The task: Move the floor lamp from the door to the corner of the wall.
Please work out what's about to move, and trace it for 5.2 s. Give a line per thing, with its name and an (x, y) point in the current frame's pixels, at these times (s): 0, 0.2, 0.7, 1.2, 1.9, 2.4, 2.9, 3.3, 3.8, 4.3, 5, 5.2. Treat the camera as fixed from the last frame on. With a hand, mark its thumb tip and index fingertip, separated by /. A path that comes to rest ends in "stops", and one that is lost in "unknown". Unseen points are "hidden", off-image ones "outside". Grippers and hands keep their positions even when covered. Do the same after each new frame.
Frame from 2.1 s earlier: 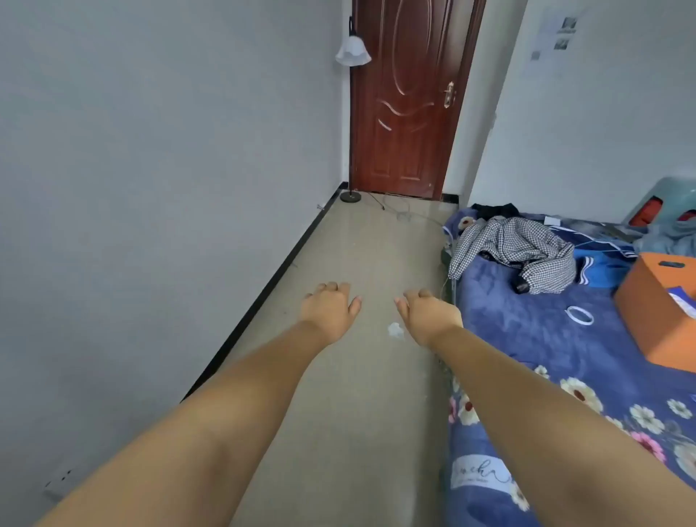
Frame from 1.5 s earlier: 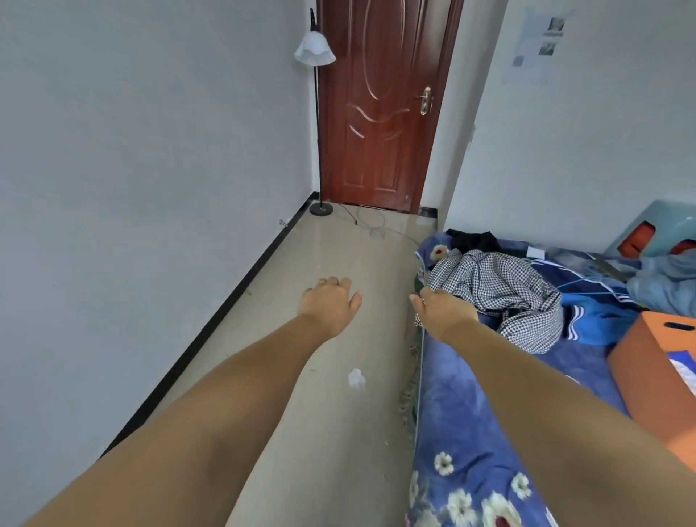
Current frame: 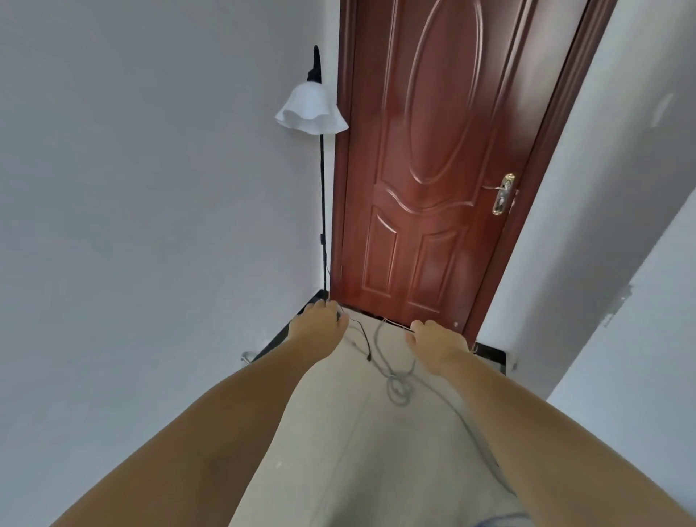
black floor lamp with white shade: (323, 201) (323, 201) (323, 201) (323, 201) (317, 243) (319, 244) (317, 246) (312, 229) (281, 204) (218, 266) outside hidden
black lamp power cord with switch and plug: (328, 272) (328, 272) (328, 272) (328, 272) (328, 272) (338, 276) (330, 242) (323, 225) (296, 204) (217, 271) outside hidden
left hand: (342, 312)/(333, 314) (357, 266)/(348, 270) (361, 239)/(355, 245) (344, 234)/(340, 240) (330, 246)/(326, 246) (325, 244)/(325, 246) (324, 244)/(323, 247) (317, 229)/(320, 231) (284, 209)/(292, 208) (211, 279)/(229, 273) outside unknown
right hand: (413, 332)/(416, 333) (403, 277)/(410, 285) (392, 244)/(397, 252) (367, 238)/(370, 244) (341, 279)/(344, 278) (340, 293)/(343, 300) (319, 274)/(324, 275) (318, 266)/(323, 262) (292, 253)/(301, 247) (239, 330)/(250, 321) outside outside

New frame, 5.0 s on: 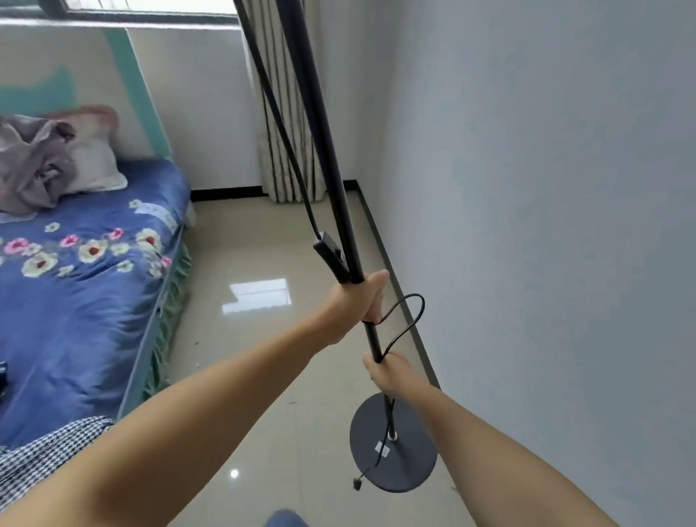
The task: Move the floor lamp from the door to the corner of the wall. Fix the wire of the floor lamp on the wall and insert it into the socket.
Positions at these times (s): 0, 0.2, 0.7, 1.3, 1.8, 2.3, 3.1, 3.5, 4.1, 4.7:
black floor lamp with white shade: (352, 261) (302, 184) (273, 80) (294, 49) (320, 55) (338, 104) (349, 123) (346, 134) stops
black lamp power cord with switch and plug: (420, 297) (370, 230) (329, 142) (329, 104) (347, 105) (361, 137) (378, 153) (374, 159) (384, 161) (390, 159)
left hand: (383, 281)/(364, 296) (330, 203)/(310, 207) (294, 101)/(279, 101) (307, 69)/(297, 64) (327, 68)/(321, 63) (345, 110)/(340, 111) (357, 123)/(355, 129) (349, 129)/(349, 130) (366, 144)/(367, 146) (374, 145)/(372, 149)
right hand: (368, 357)/(380, 368) (326, 277)/(338, 284) (294, 166)/(301, 167) (302, 113)/(307, 112) (321, 105)/(324, 106) (335, 140)/(335, 140) (348, 153)/(348, 160) (362, 158)/(360, 158) (375, 153)/(370, 154) (377, 148)/(377, 154)

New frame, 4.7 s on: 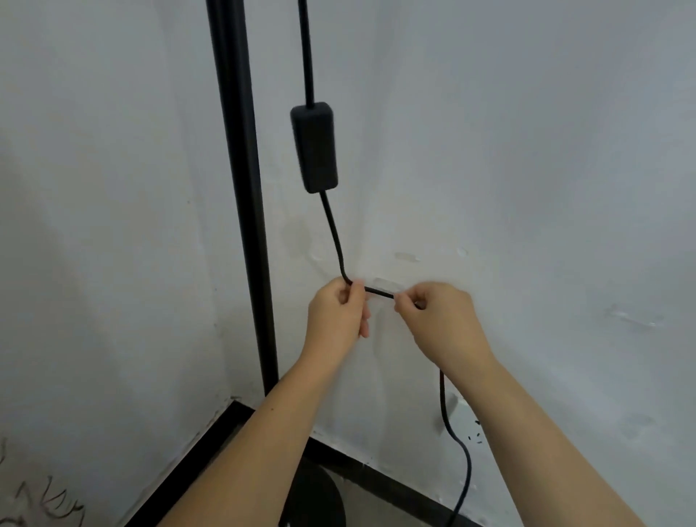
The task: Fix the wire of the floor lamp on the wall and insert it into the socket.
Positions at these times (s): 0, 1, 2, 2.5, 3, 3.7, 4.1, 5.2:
black lamp power cord with switch and plug: (381, 292) (399, 287) (549, 328) (580, 304) (577, 322) (579, 325) (588, 311) (625, 324)
left hand: (357, 280)/(368, 300) (376, 271)/(385, 296) (493, 307)/(519, 335) (528, 295)/(556, 320) (521, 316)/(548, 330) (522, 323)/(552, 339) (531, 307)/(559, 322) (647, 394)/(621, 412)
right hand: (404, 290)/(408, 311) (425, 281)/(426, 310) (677, 356)/(664, 381) (690, 303)/(686, 338) (685, 320)/(681, 355) (685, 319)/(694, 345) (691, 304)/outside (624, 442)/(607, 482)

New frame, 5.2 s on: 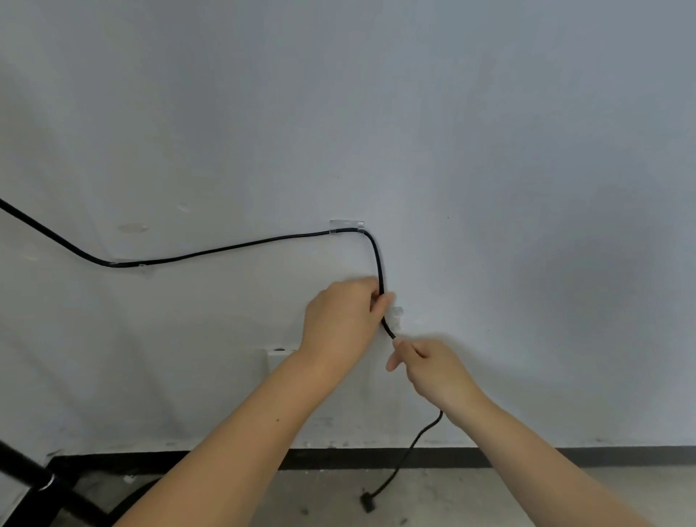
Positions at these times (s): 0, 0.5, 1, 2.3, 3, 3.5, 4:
black lamp power cord with switch and plug: (370, 237) (370, 236) (369, 231) (401, 206) (405, 194) (405, 192) (397, 200)
left hand: (389, 289)/(372, 311) (395, 284)/(379, 306) (374, 291)/(370, 319) (298, 420)/(283, 446) (311, 420)/(310, 433) (308, 431)/(301, 437) (292, 420)/(289, 425)
right hand: (395, 333)/(385, 370) (421, 327)/(415, 365) (370, 349)/(350, 373) (356, 405)/(354, 419) (353, 415)/(349, 429) (395, 419)/(393, 435) (377, 414)/(382, 425)

